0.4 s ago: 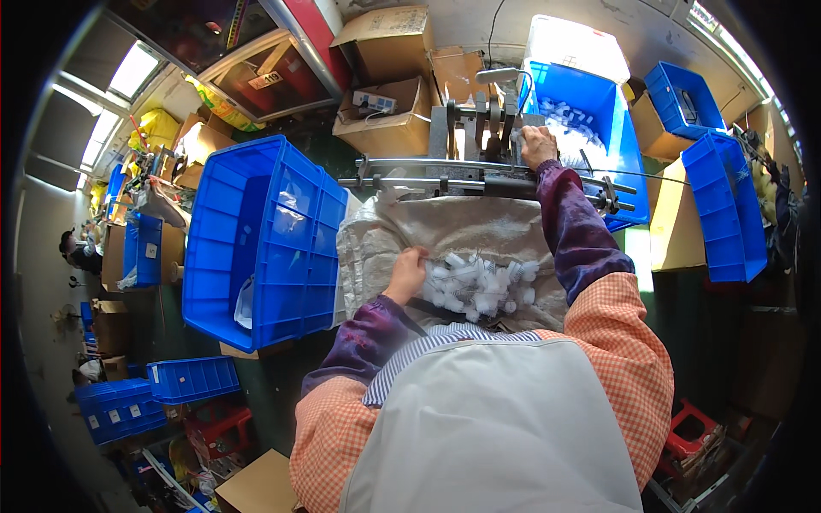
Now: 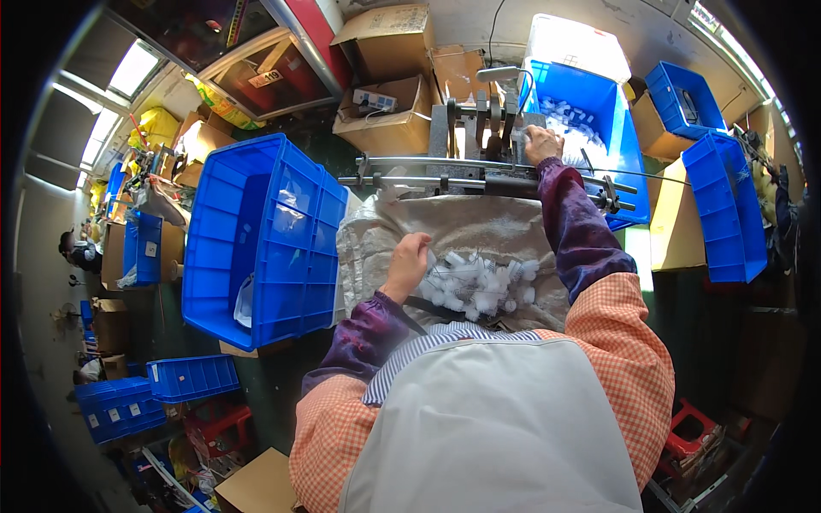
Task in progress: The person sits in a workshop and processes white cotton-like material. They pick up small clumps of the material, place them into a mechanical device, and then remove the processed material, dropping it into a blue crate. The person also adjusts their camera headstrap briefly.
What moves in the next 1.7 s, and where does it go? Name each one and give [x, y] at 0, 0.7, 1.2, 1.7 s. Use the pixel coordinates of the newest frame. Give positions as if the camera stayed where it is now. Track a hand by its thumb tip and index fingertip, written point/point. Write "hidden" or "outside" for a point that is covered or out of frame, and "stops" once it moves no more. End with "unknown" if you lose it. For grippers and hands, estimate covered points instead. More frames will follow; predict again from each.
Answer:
small white cotton roll: [428, 258] [435, 247] [458, 239] [499, 187]
left hand: [424, 245]/[426, 238] [428, 237]/[429, 228] [450, 231]/[451, 223] [475, 228]/[468, 214]
right hand: [527, 139]/[528, 131] [508, 145]/[512, 137] [556, 136]/[557, 131] [509, 186]/[504, 183]

